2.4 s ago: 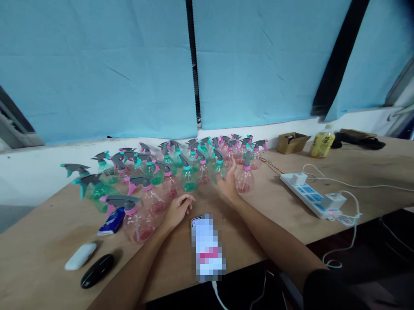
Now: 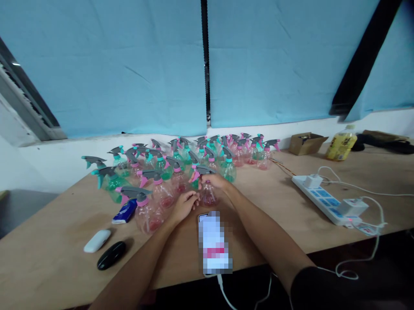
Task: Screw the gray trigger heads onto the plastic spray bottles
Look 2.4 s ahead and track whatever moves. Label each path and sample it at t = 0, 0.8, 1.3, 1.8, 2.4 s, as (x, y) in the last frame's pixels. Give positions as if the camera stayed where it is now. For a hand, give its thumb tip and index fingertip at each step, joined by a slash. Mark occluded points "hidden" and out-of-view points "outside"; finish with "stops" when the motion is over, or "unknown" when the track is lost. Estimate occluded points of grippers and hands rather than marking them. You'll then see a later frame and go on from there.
pink spray bottle with gray trigger: (207, 189) (206, 189) (204, 188) (204, 179) (207, 180)
right hand: (203, 182)/(196, 183) (202, 183)/(195, 184) (202, 182)/(194, 181) (200, 173)/(198, 169) (205, 182)/(202, 175)

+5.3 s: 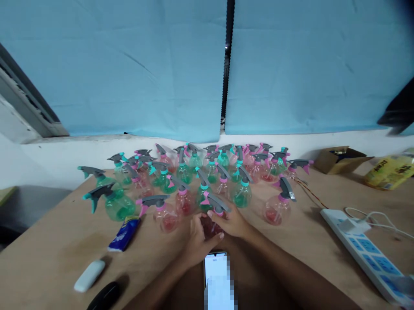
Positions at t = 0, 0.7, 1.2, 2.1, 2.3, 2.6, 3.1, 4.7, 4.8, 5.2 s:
pink spray bottle with gray trigger: (212, 222) (220, 227) (220, 226) (219, 224) (221, 225) (222, 225) (223, 227) (261, 208) stops
left hand: (219, 235)/(208, 220) (210, 222)/(209, 228) (209, 221)/(208, 227) (206, 221)/(206, 228) (207, 222)/(207, 228) (208, 224)/(207, 231) (208, 224)/(206, 232) unknown
right hand: (211, 215)/(208, 199) (212, 225)/(204, 214) (215, 221)/(206, 216) (216, 220)/(208, 217) (218, 218)/(209, 216) (218, 218)/(208, 213) (218, 219)/(208, 215) (254, 207)/(268, 195) (255, 207)/(269, 195) (257, 211)/(278, 199)

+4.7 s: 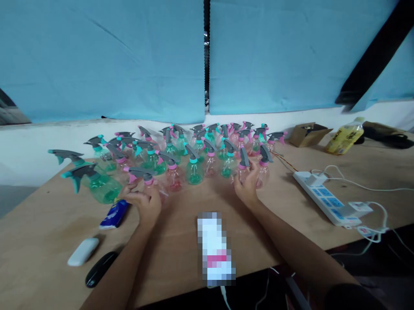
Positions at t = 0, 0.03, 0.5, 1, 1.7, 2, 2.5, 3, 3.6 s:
pink spray bottle with gray trigger: hidden hidden (153, 190) (184, 194) (199, 194) (205, 192) stops
right hand: (237, 172)/(248, 160) (238, 172)/(249, 160) (239, 173)/(256, 160) (202, 204)/(202, 183) (191, 184)/(184, 181) (198, 183)/(193, 184) (199, 185)/(192, 186) (201, 186)/(192, 184) (201, 185)/(189, 181)

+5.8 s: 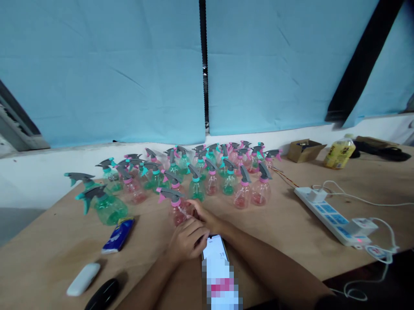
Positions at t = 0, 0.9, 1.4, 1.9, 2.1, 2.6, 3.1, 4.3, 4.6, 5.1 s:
pink spray bottle with gray trigger: (180, 212) (145, 218) stops
pink spray bottle with gray trigger: (175, 188) (175, 188) (183, 198) (190, 207) (191, 207) (197, 208) (205, 210) (204, 212) stops
left hand: (206, 235)/(207, 233) (179, 207)/(171, 197) unknown
right hand: (189, 223)/(185, 202) (198, 212)/(191, 213) (201, 207)/(195, 210) (201, 202)/(196, 199) (202, 200)/(196, 198) (194, 201)/(191, 187) (197, 203)/(189, 203) stops

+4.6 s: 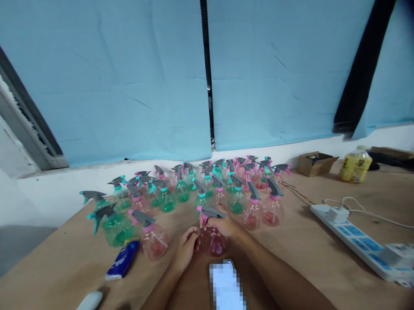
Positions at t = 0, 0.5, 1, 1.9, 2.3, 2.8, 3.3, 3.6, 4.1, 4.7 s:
pink spray bottle with gray trigger: (215, 235) (215, 236) (213, 232) (189, 226) (181, 218) stops
green spray bottle with gray trigger: (202, 200) (202, 200) (202, 200) (202, 200) (202, 200) (202, 200) (207, 216) (210, 222) (215, 233) (217, 237)
left hand: (199, 230)/(200, 239) (200, 230)/(201, 240) (205, 244)/(206, 253) (207, 242)/(209, 248) (203, 235)/(201, 222) (202, 233)/(197, 217) (204, 234)/(202, 221) (203, 233)/(203, 225) (203, 235)/(204, 229) (204, 235)/(207, 232)
right hand: (209, 225)/(201, 226) (208, 224)/(200, 224) (210, 220)/(204, 217) (200, 225)/(195, 215) (205, 218)/(199, 209) (204, 220)/(199, 211) (208, 215)/(205, 211) (210, 212)/(217, 203) (213, 218)/(207, 215) (214, 224)/(206, 224)

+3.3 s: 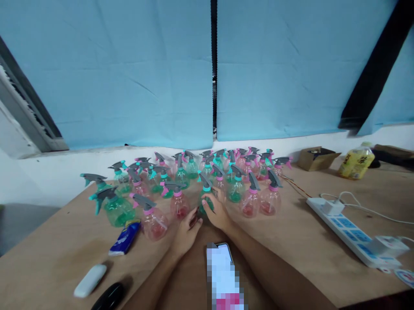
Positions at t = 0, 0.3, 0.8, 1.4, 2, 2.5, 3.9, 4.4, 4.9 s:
green spray bottle with gray trigger: (207, 200) (209, 206) (214, 216) (216, 220) (216, 220) (216, 221) (208, 199) (198, 195) (198, 195)
left hand: (202, 219)/(200, 207) (201, 218)/(200, 211) (201, 219)/(201, 215) (202, 219)/(204, 218) (203, 220)/(205, 218) (203, 221)/(206, 218) (204, 222)/(204, 212) stops
right hand: (206, 201)/(203, 198) (208, 199)/(215, 191) (211, 205)/(205, 202) (212, 210)/(204, 210) (213, 210)/(204, 209) (213, 211)/(204, 211) (210, 199)/(213, 191) (208, 208)/(207, 195) (217, 201)/(213, 185)

